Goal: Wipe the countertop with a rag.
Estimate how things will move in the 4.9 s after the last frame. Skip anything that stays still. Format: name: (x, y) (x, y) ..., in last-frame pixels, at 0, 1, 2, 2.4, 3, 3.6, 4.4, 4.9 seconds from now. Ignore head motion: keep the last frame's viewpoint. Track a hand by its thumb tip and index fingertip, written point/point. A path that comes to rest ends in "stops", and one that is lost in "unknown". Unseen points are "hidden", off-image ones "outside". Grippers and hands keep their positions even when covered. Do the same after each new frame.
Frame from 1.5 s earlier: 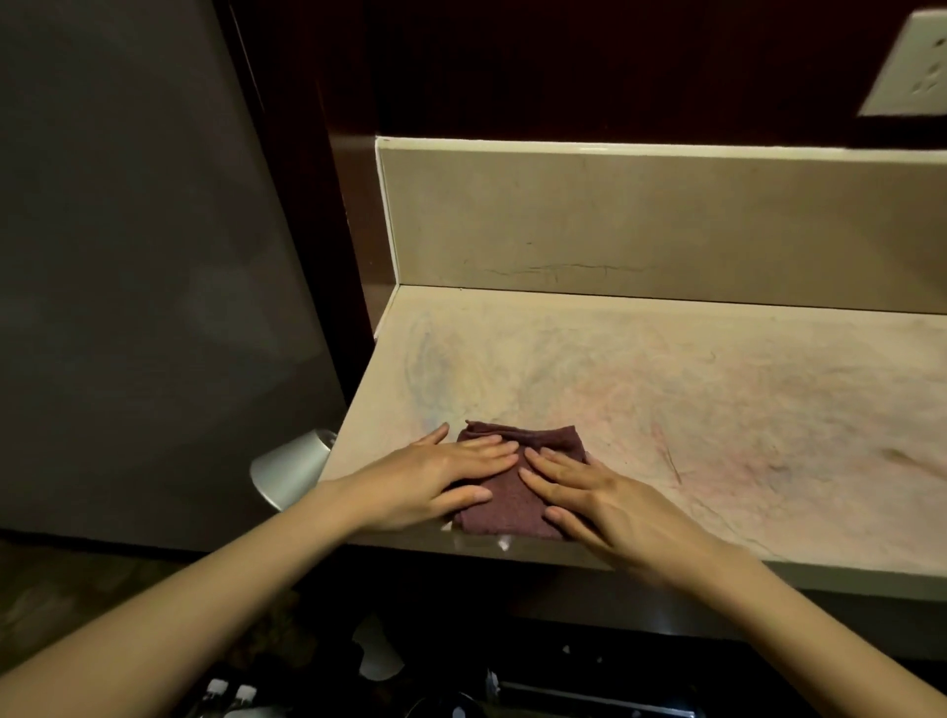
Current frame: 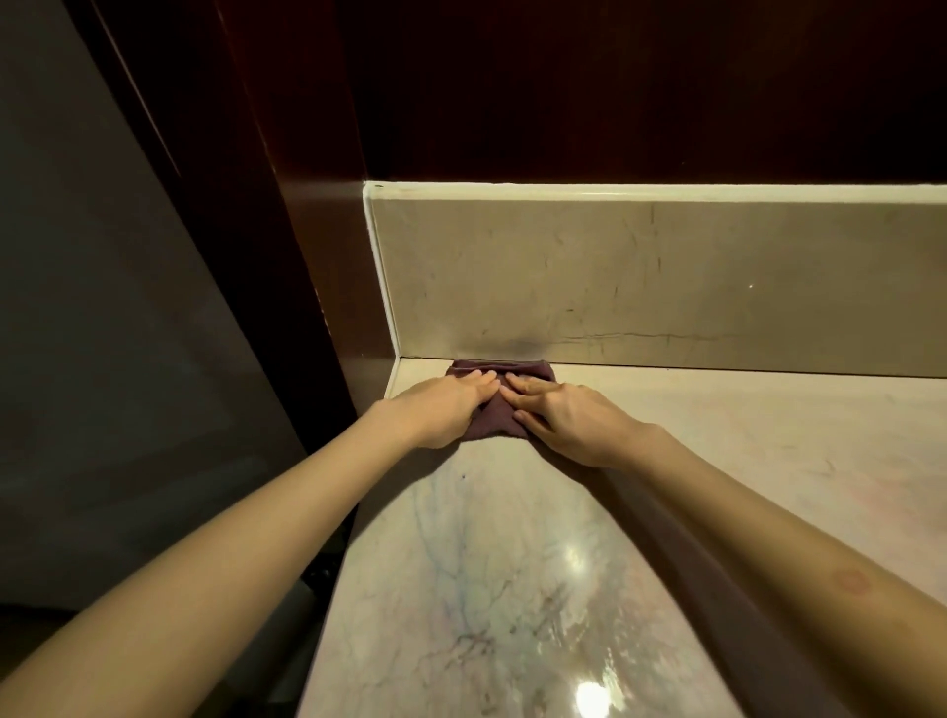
folded purple rag: (499, 398) outside (451, 482) (446, 399) (447, 384) (425, 471) outside (443, 513)
left hand: (474, 401)/(500, 370) outside/(480, 671) (421, 473)/(448, 459) (415, 390)/(435, 382) (438, 387)/(442, 361) (398, 482)/(422, 443) outside/(398, 715) (422, 536)/(449, 475)
right hand: (514, 407)/(493, 378) outside/(461, 707) (465, 504)/(443, 459) (458, 409)/(442, 382) (461, 392)/(444, 372) (449, 484)/(419, 454) outside/(414, 710) (469, 548)/(446, 491)

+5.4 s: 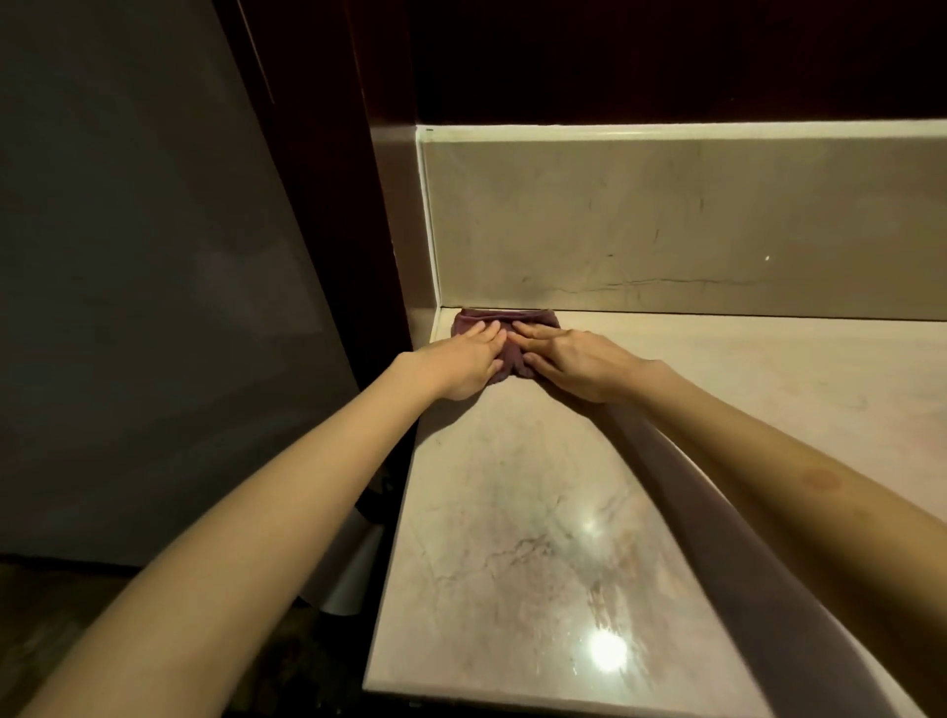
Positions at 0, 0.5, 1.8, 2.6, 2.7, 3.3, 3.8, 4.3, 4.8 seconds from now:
folded purple rag: (505, 343) (508, 338) (489, 605) (481, 335) (482, 331) (578, 337) (753, 342) (695, 340) (501, 339)
left hand: (499, 358)/(500, 324) (502, 354)/(505, 319) (489, 643)/(513, 532) (473, 350)/(471, 307) (480, 349)/(470, 306) (566, 342)/(573, 312) (745, 348)/(751, 320) (684, 346)/(692, 314) (493, 348)/(498, 314)
right hand: (524, 351)/(505, 325) (529, 348)/(506, 324) (529, 628)/(503, 570) (497, 344)/(477, 314) (498, 337)/(479, 309) (605, 341)/(578, 316) (789, 354)/(756, 326) (725, 348)/(695, 319) (524, 345)/(499, 322)

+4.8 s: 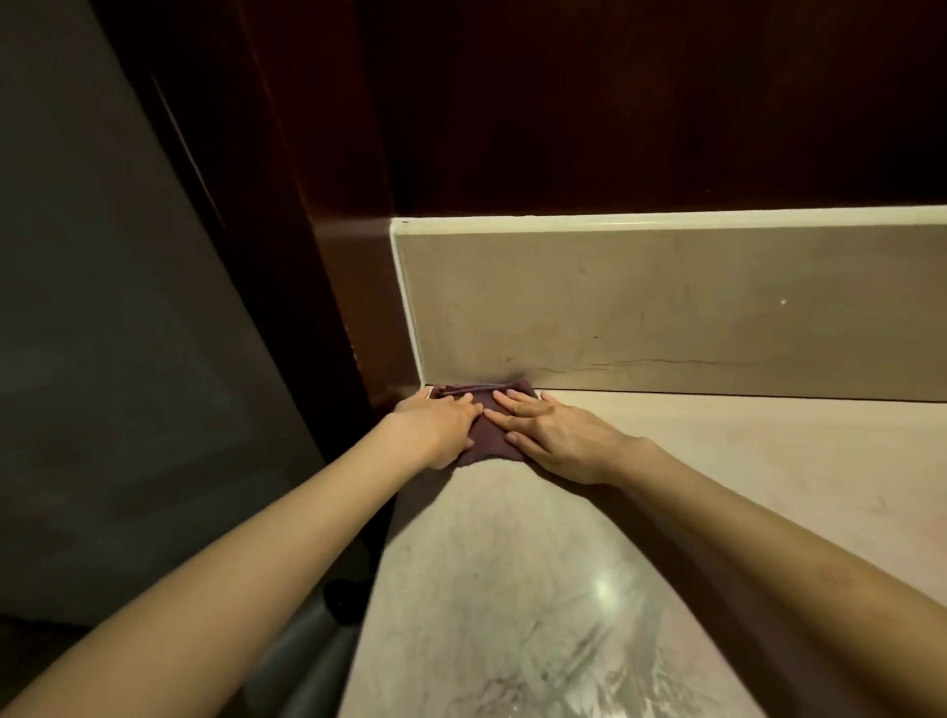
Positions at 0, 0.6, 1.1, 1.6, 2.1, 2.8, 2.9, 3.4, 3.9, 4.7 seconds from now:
folded purple rag: (484, 422) (492, 443) (645, 475) (726, 489) (537, 493) (482, 520) (524, 528) (765, 558) (757, 575) (413, 612)
left hand: (474, 433)/(482, 394) (477, 464)/(491, 419) (624, 495)/(635, 447) (710, 526)/(712, 459) (508, 514)/(528, 469) (451, 553)/(473, 497) (494, 560)/(514, 502) (752, 595)/(749, 520) (716, 597)/(731, 534) (358, 672)/(402, 575)
right hand: (507, 430)/(482, 403) (521, 457)/(491, 426) (686, 497)/(648, 456) (736, 508)/(703, 442) (536, 514)/(517, 452) (480, 546)/(462, 478) (525, 557)/(502, 483) (796, 599)/(741, 502) (783, 619)/(727, 518) (402, 638)/(396, 546)

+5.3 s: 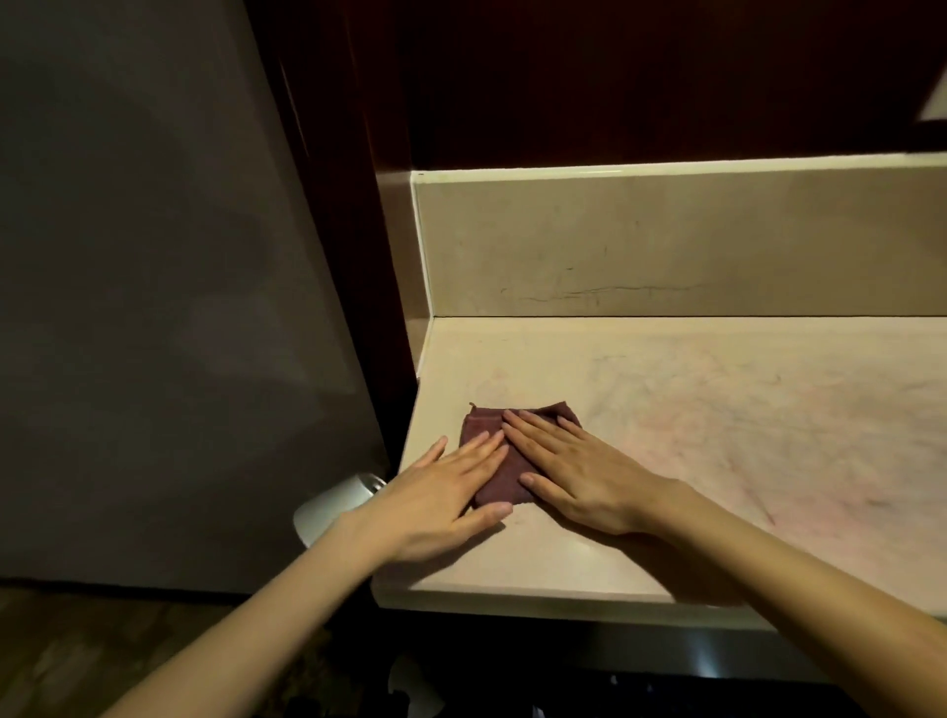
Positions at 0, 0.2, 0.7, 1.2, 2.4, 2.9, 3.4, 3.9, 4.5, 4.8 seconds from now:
folded purple rag: (516, 453) (605, 455) (812, 479) (668, 491) (568, 549) (841, 562) (913, 567) (702, 551) (674, 541) (841, 536)
left hand: (513, 501)/(516, 434) (605, 505)/(598, 435) (822, 551)/(790, 453) (650, 524)/(656, 465) (557, 598)/(565, 515) (820, 601)/(829, 530) (887, 601)/(892, 534) (690, 600)/(689, 521) (689, 600)/(667, 515) (865, 581)/(817, 498)
right hand: (515, 474)/(498, 416) (617, 478)/(584, 417) (843, 505)/(785, 435) (676, 520)/(643, 446) (567, 589)/(547, 491) (866, 612)/(808, 507) (943, 616)/(879, 515) (715, 597)/(666, 495) (661, 568)/(633, 488) (852, 572)/(781, 482)

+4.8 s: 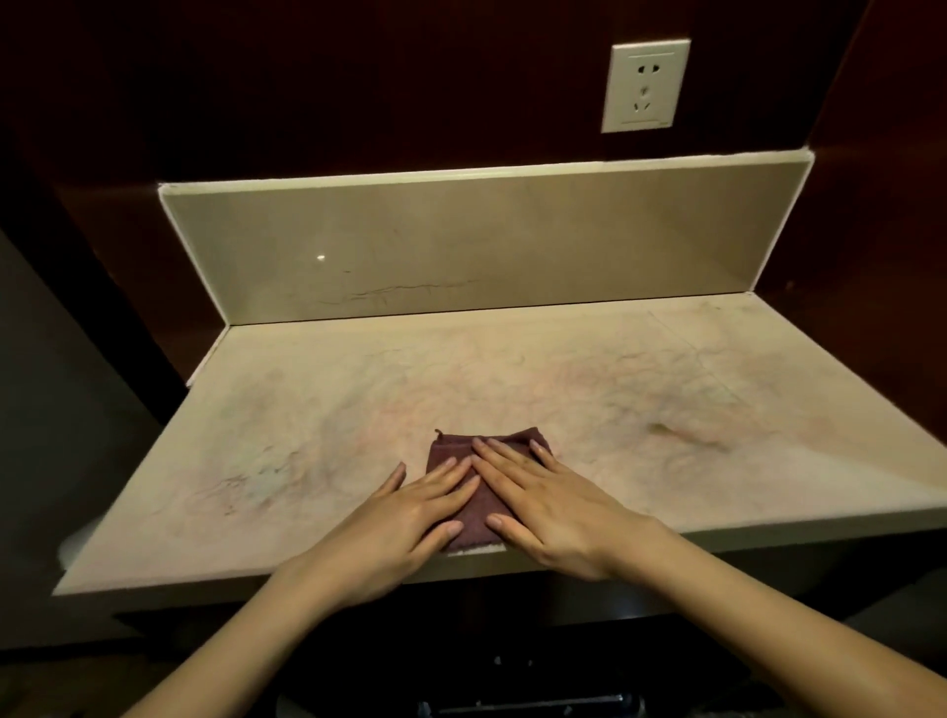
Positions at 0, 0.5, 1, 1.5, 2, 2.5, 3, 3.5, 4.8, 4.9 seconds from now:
folded purple rag: (487, 489) (618, 487) (560, 417) (524, 338) (520, 324) (588, 321) (689, 314) (734, 310) (542, 344) (548, 343)
left hand: (463, 521)/(486, 458) (608, 528)/(608, 465) (535, 438)/(552, 400) (503, 352)/(518, 327) (500, 335)/(515, 310) (572, 333)/(583, 309) (674, 323)/(683, 302) (721, 318)/(727, 299) (532, 358)/(533, 335) (537, 359)/(538, 335)
right hand: (485, 517)/(467, 449) (617, 522)/(582, 448) (556, 436)/(538, 388) (521, 350)/(509, 318) (521, 333)/(508, 304) (592, 330)/(576, 302) (692, 321)/(676, 295) (729, 306)/(723, 290) (541, 365)/(534, 330) (552, 366)/(541, 330)

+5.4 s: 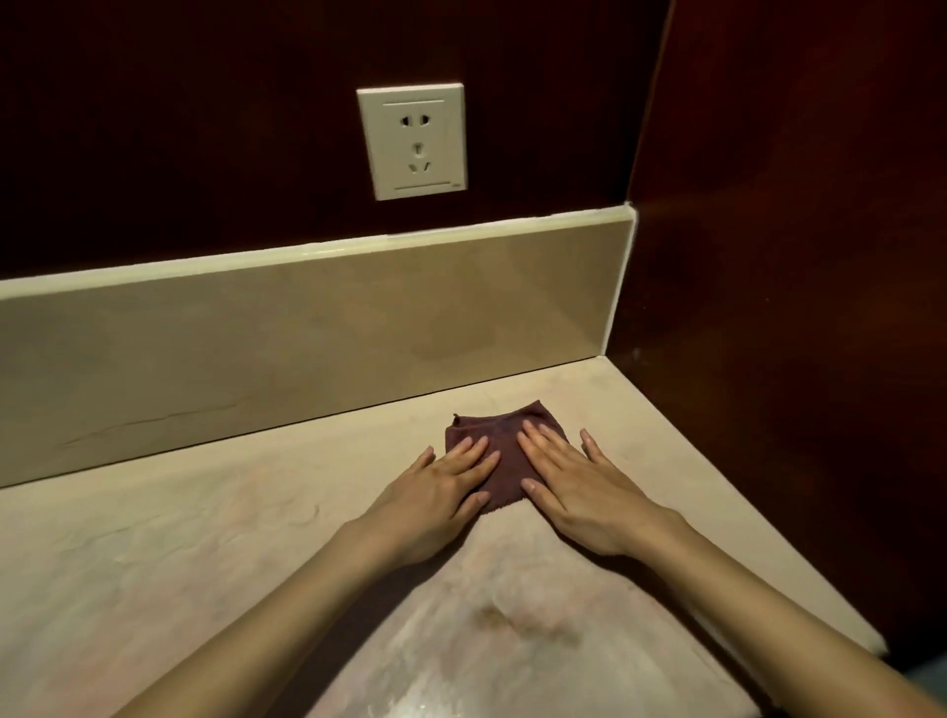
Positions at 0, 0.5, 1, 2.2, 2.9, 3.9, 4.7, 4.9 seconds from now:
folded purple rag: (505, 456) (623, 434) (562, 464) (486, 559) (687, 503) outside outside (655, 682)
left hand: (488, 487)/(502, 440) (611, 459)/(622, 421) (546, 494)/(555, 446) (478, 623)/(483, 533) (682, 539)/(681, 486) outside/(327, 695) outside/(505, 669) outside/(635, 634)
right hand: (523, 476)/(518, 424) (633, 450)/(637, 408) (579, 489)/(572, 434) (514, 576)/(493, 510) (704, 521)/(692, 469) outside/(319, 666) outside/(493, 651) outside/(625, 615)

